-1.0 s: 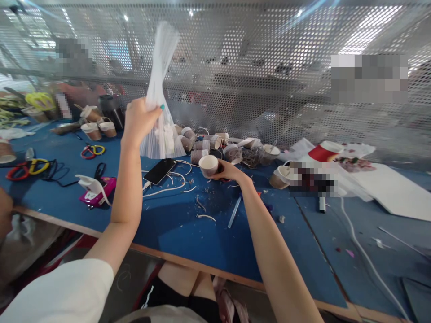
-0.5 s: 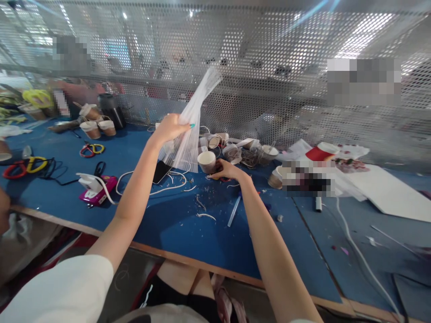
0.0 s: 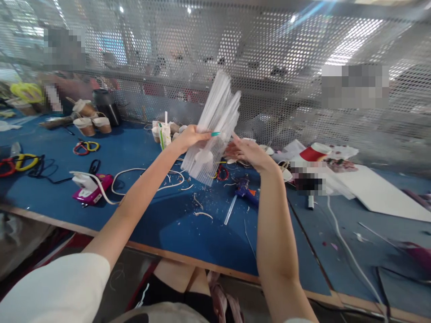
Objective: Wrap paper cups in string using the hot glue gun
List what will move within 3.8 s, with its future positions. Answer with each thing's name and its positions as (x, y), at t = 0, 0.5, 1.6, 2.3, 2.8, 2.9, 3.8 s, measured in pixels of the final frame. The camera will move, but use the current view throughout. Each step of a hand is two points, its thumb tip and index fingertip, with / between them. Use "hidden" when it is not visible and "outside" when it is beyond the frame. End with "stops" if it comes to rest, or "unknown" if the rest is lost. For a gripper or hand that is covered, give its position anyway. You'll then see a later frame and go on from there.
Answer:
translucent pleated plastic sheet: (212, 130) (225, 129) (237, 128) (217, 126) (216, 120) (217, 123) (223, 114)
left hand: (214, 135)/(213, 135) (209, 131)/(212, 132) (183, 117)/(188, 121) (160, 105)/(167, 115) (151, 100)/(158, 110) (163, 102)/(167, 113) (215, 128)/(209, 124)
right hand: (229, 136)/(225, 148) (234, 140)/(246, 141) (272, 138)/(277, 144) (272, 136)/(272, 145) (277, 131)/(276, 140) (271, 129)/(273, 139) (241, 169)/(245, 164)

